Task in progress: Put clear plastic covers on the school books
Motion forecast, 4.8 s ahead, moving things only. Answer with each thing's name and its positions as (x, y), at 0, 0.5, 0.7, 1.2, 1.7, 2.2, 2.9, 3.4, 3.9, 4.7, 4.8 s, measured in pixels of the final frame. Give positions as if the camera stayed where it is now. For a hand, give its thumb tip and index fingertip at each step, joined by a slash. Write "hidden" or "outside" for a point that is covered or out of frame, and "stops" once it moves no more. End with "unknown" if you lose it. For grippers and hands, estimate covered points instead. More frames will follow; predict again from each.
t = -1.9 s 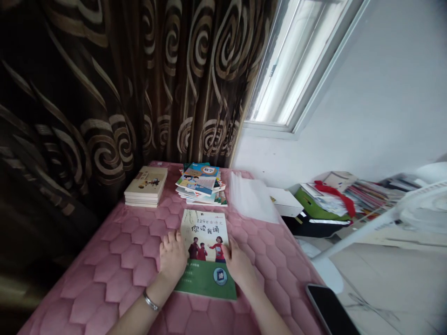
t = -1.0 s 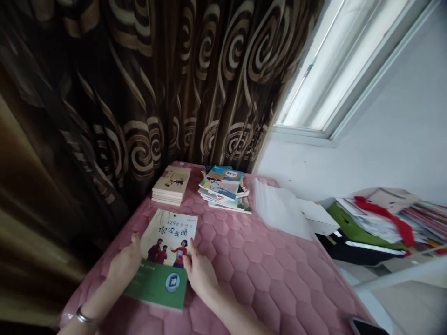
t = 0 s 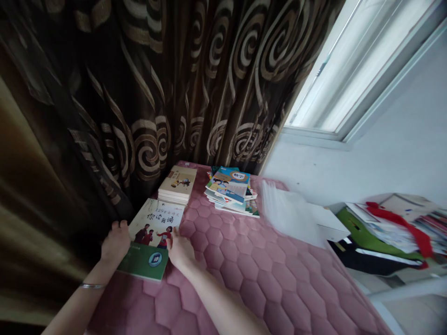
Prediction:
clear plastic book cover: (291, 212) (291, 212) (291, 212) (291, 212) (291, 212) (293, 209) (299, 207) (249, 254) (242, 259) (224, 254) (221, 253)
left hand: (127, 230)/(126, 225) (142, 230)/(138, 219) (143, 230)/(138, 219) (152, 232)/(149, 222) (212, 237)/(212, 228) (212, 237)/(212, 228) (212, 237)/(212, 229) (210, 231)/(210, 225) (214, 239)/(213, 228) (193, 243)/(191, 240) (189, 241)/(187, 238)
right hand: (170, 241)/(174, 229) (169, 244)/(173, 230) (169, 246)/(170, 232) (219, 247)/(214, 239) (256, 242)/(250, 241) (278, 212)/(282, 211) (300, 221)/(294, 219) (223, 294)/(220, 281) (268, 256)/(267, 253) (250, 252)/(255, 243) (252, 254)/(253, 239)

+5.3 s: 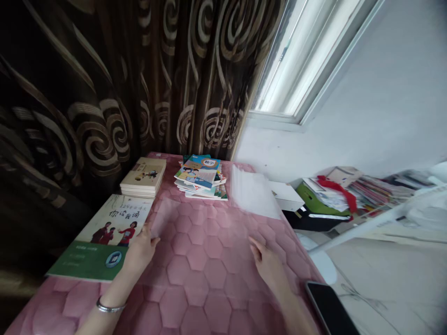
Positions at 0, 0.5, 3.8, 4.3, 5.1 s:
clear plastic book cover: (203, 253) (206, 256) (201, 268) (202, 269) (203, 251)
blue math textbook: (198, 170) (198, 170) (236, 248) (235, 249) (234, 252)
left hand: (153, 236)/(150, 225) (209, 268)/(213, 245) (200, 291)/(207, 255) (203, 296)/(207, 257) (202, 295)/(208, 249)
right hand: (254, 245)/(249, 238) (254, 248)/(249, 241) (256, 268)/(250, 261) (257, 269)/(252, 258) (260, 264)/(259, 253)

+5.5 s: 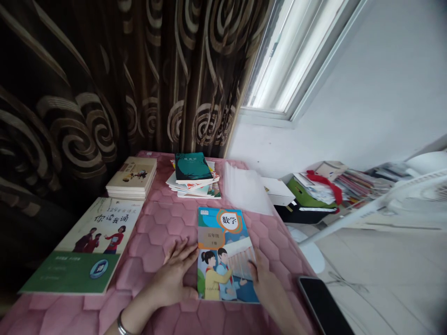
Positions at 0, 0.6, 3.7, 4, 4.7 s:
clear plastic book cover: (194, 256) (195, 258) (195, 230) (181, 232) (181, 232)
blue math textbook: (226, 252) (226, 251) (187, 282) (184, 283) (183, 286)
left hand: (194, 299)/(201, 251) (192, 297)/(200, 251) (180, 199)/(187, 195) (182, 255)/(192, 239) (178, 278)/(188, 258)
right hand: (253, 262)/(253, 251) (236, 256)/(233, 239) unknown

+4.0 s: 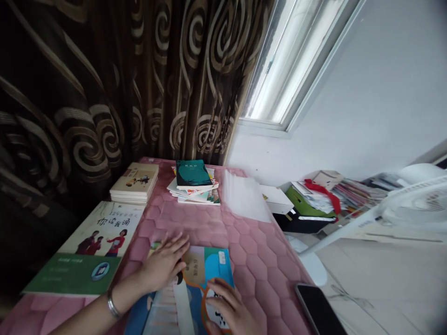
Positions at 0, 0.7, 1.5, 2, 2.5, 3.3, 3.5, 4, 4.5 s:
clear plastic book cover: (189, 229) (189, 229) (189, 229) (191, 215) (187, 208) (178, 200) (179, 200) (177, 198) (178, 195)
blue math textbook: (183, 288) (182, 290) (187, 282) (187, 278) (187, 277) (188, 274) (188, 274) (189, 273) (186, 269)
left hand: (182, 260)/(192, 244) (178, 282)/(188, 262) (161, 231)/(157, 239) (161, 217)/(161, 217) (164, 217)/(164, 219) (160, 213)/(160, 213) (166, 217)/(166, 213) (166, 218)/(164, 214) (162, 215)/(159, 214)
right hand: (207, 326)/(200, 300) outside/(194, 322) (187, 247)/(185, 229) (162, 255)/(170, 230) (160, 260)/(168, 232) (164, 254)/(167, 230) (164, 252)/(168, 229) (164, 254)/(168, 230) (193, 229)/(195, 216)

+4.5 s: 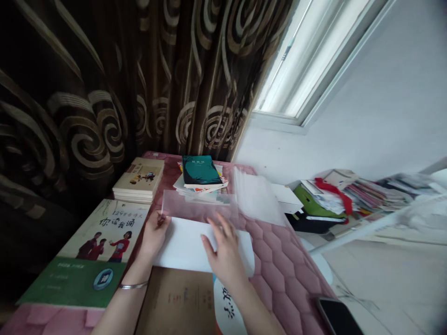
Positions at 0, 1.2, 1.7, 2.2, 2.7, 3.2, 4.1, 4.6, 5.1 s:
right hand: (205, 235)/(207, 220) (243, 229)/(244, 231) (240, 229)/(241, 238) (240, 229)/(243, 237) (242, 229)/(245, 237) (244, 230)/(246, 238) (242, 231)/(249, 227) (242, 232)/(242, 231) (242, 233)/(243, 231)

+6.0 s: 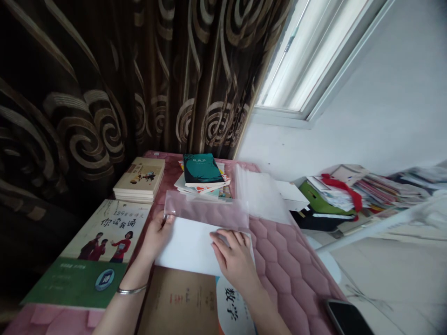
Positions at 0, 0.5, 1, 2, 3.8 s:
clear plastic book cover: (207, 210) (209, 211) (204, 206) (205, 206) (205, 201)
right hand: (216, 244)/(209, 237) (206, 245)/(203, 234) (244, 231)/(244, 235) (247, 230)/(245, 236) (249, 228)/(248, 235)

